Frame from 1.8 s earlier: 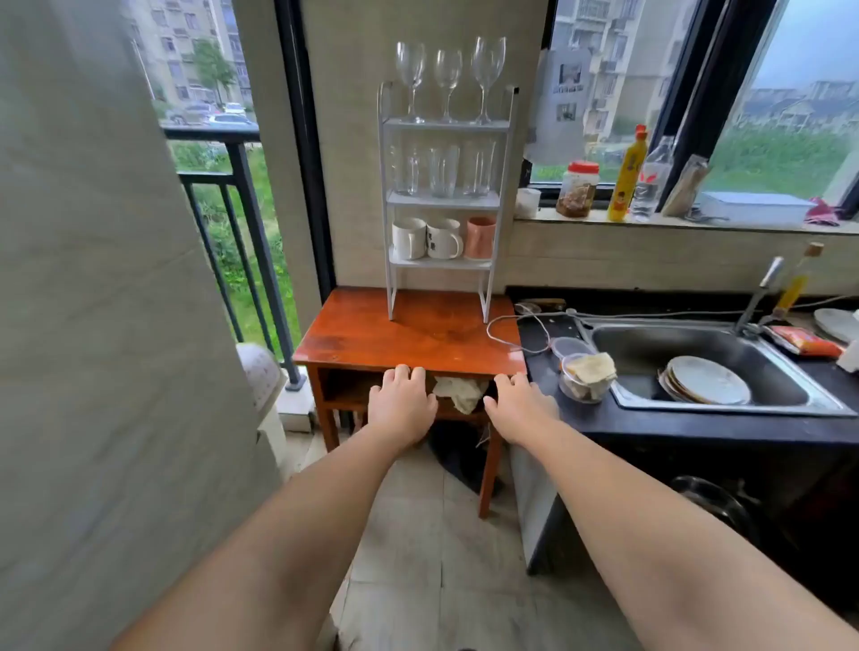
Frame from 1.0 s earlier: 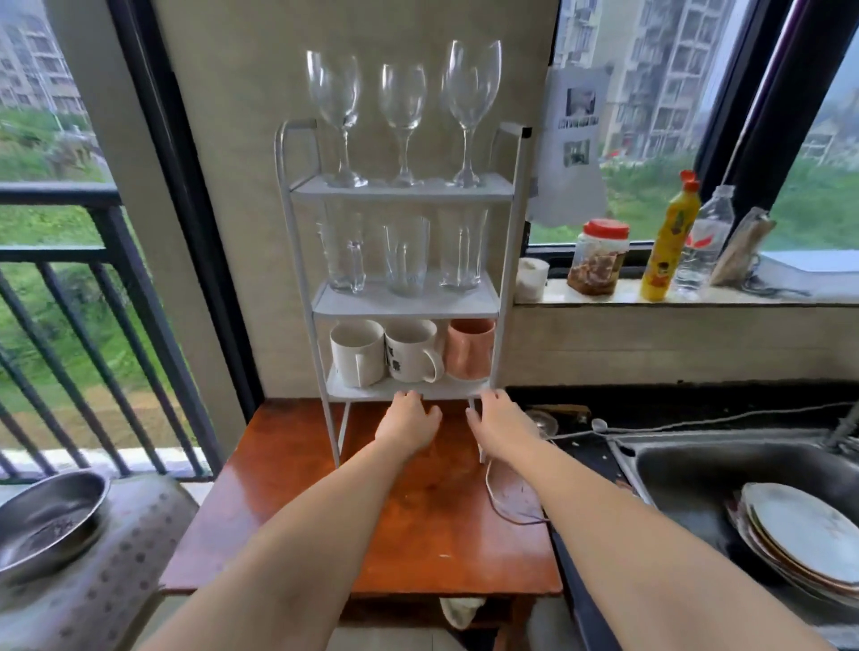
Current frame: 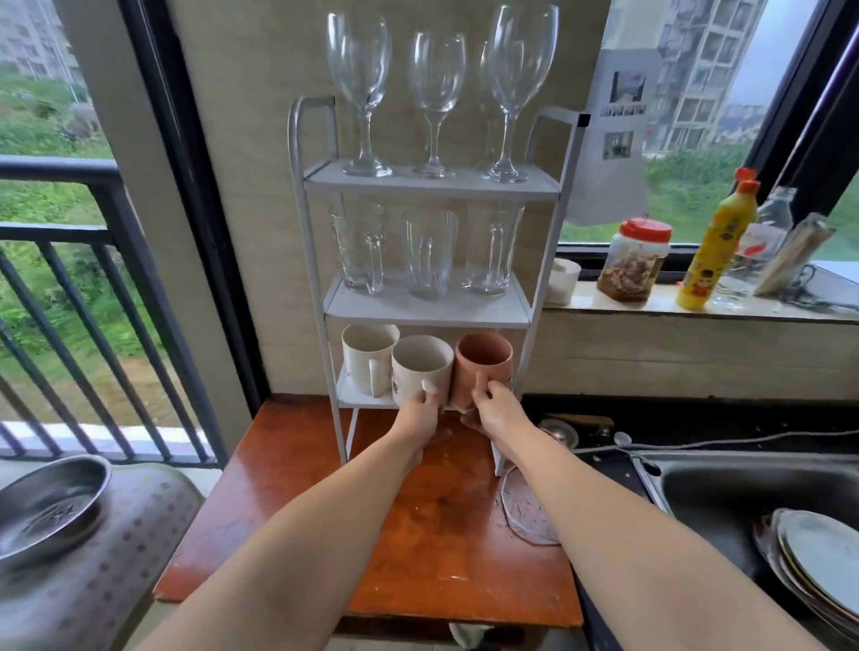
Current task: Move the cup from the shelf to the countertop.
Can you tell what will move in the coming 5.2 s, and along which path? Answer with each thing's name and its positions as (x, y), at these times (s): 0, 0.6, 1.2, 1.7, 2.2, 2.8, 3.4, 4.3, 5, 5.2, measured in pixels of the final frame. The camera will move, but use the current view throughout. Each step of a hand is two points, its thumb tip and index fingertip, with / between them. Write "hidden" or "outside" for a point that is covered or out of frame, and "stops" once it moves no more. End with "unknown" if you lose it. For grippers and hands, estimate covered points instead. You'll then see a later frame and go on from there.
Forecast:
pink ceramic mug: (482, 368) (540, 481) outside hidden hidden hidden hidden hidden hidden hidden
white mug with dark print: (421, 369) (449, 487) outside hidden hidden hidden hidden hidden hidden hidden
left hand: (432, 380)/(444, 396) (451, 506)/(469, 543) outside unknown
right hand: (475, 386)/(466, 387) (539, 485)/(524, 515) outside unknown

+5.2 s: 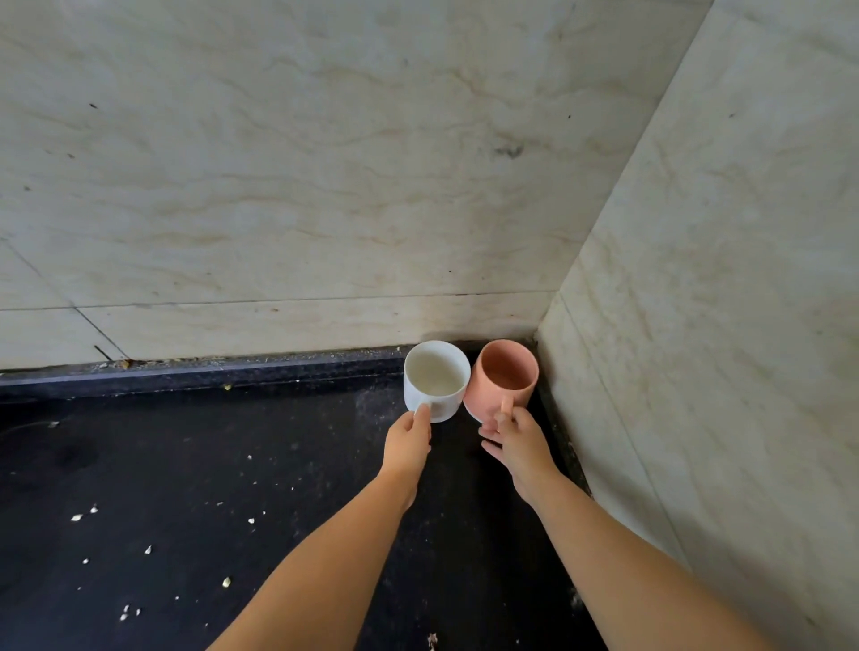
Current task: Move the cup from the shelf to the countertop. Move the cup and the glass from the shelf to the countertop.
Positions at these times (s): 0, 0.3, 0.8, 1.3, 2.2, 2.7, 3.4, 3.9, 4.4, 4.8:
left hand: (422, 409)/(431, 432) (418, 410)/(421, 413) (371, 471)/(360, 447) outside unknown
right hand: (502, 408)/(492, 410) (503, 401)/(508, 403) (459, 466)/(458, 425) outside unknown

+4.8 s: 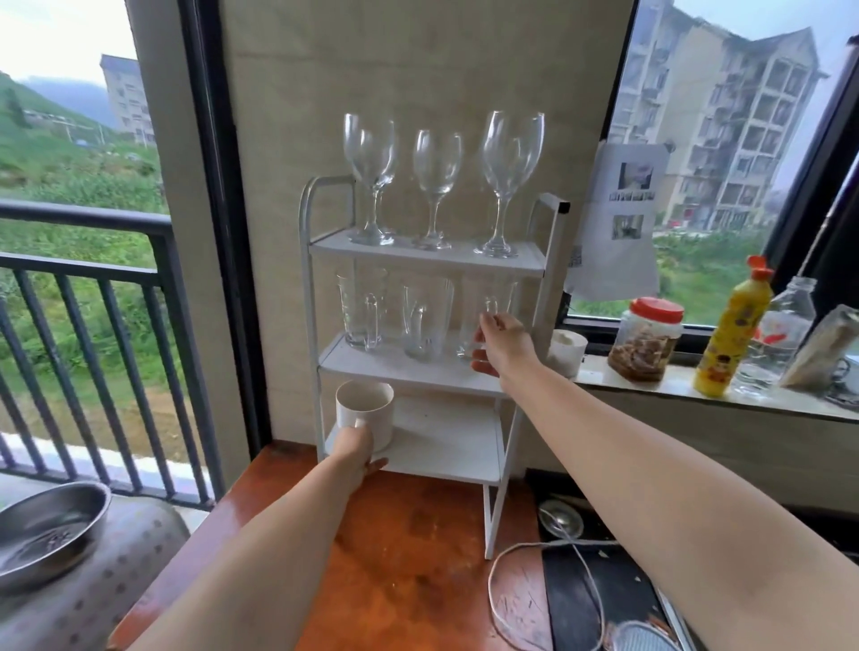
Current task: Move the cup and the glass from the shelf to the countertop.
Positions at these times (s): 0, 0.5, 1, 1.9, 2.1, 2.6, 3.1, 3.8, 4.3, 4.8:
plain white mug: (365, 413) (362, 437) (329, 604) hidden hidden hidden hidden hidden hidden hidden
tall smooth glass mug: (487, 317) (453, 343) (457, 560) hidden hidden hidden hidden hidden hidden hidden
left hand: (365, 433)/(365, 431) (351, 447)/(358, 451) (307, 627)/(323, 610) unknown
right hand: (485, 315)/(475, 328) (462, 340)/(452, 357) (482, 535)/(459, 573) unknown

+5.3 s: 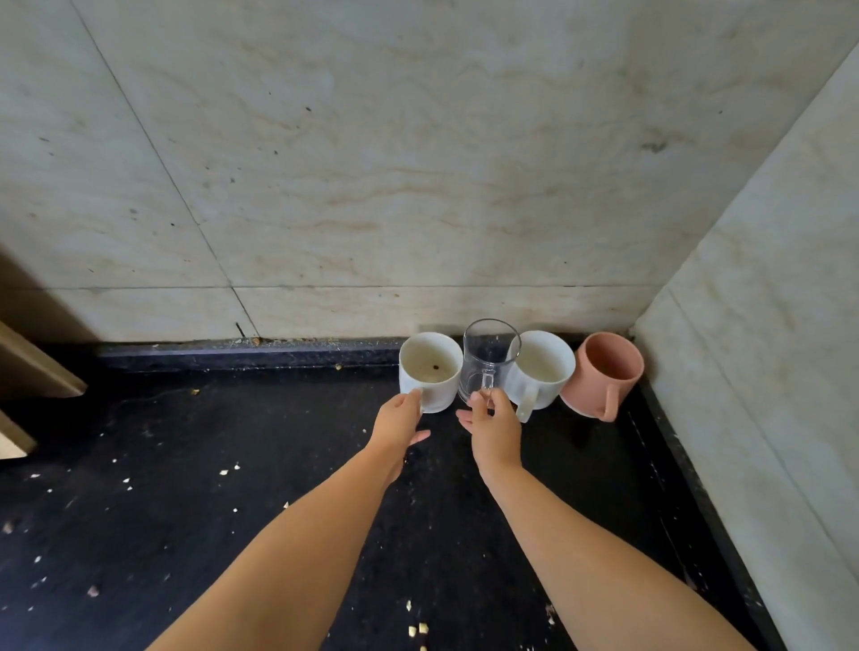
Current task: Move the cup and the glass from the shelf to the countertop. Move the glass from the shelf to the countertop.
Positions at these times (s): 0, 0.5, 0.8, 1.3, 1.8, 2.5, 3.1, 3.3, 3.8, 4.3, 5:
left hand: (415, 395)/(429, 405) (388, 387)/(398, 408) (280, 387)/(273, 383) outside unknown
right hand: (476, 393)/(471, 395) (479, 393)/(504, 373) (364, 375)/(373, 323) outside unknown

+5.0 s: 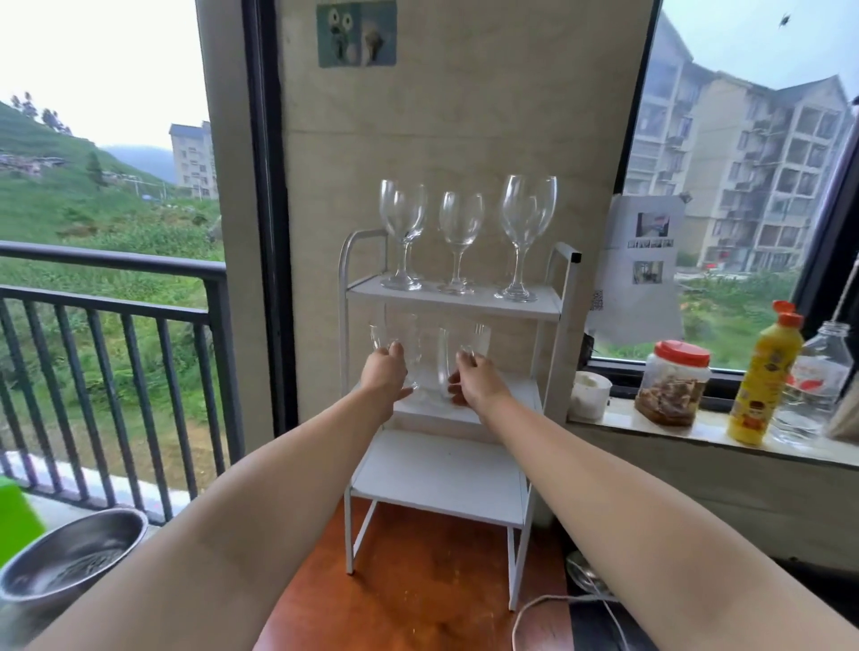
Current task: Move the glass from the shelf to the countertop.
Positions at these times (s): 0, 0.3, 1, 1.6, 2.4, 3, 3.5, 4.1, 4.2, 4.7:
ribbed glass mug: (463, 360) (463, 376) outside hidden hidden hidden hidden hidden hidden hidden
patterned glass mug: (395, 352) (393, 369) outside outside hidden hidden hidden hidden hidden hidden
left hand: (396, 343)/(403, 355) (392, 356)/(399, 364) (320, 627)/(346, 630) outside unknown
right hand: (460, 351)/(448, 363) (462, 361)/(450, 379) outside unknown

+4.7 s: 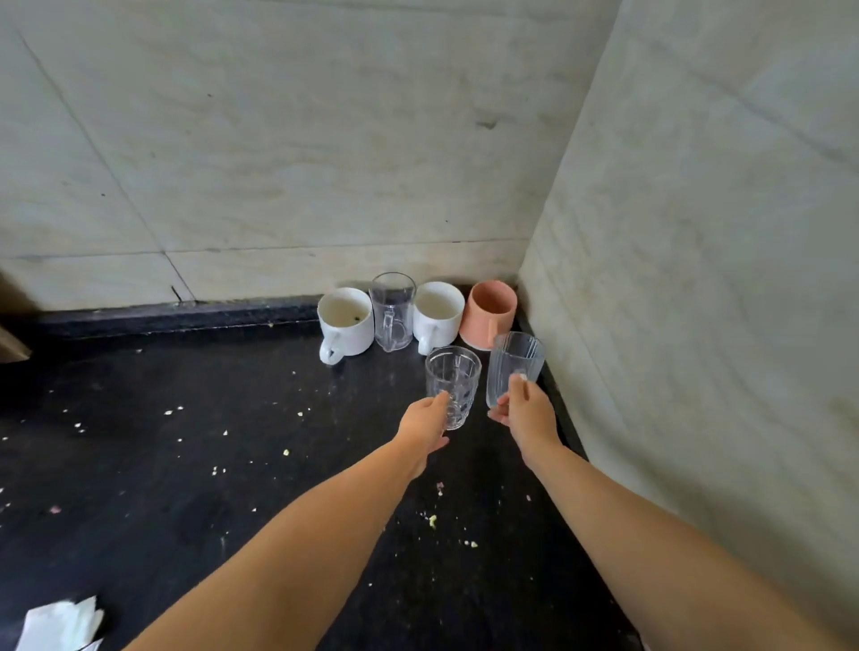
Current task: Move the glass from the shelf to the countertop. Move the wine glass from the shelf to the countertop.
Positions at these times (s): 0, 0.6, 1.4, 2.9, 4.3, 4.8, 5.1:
ribbed glass mug: (514, 370) (519, 344) (511, 366) hidden hidden hidden hidden
patterned glass mug: (452, 385) (464, 345) (451, 359) hidden hidden hidden hidden
left hand: (443, 395)/(450, 405) (458, 372)/(465, 387) (380, 404)/(376, 382) unknown
right hand: (516, 375)/(501, 391) (506, 372)/(497, 375) (422, 420)/(433, 388) unknown

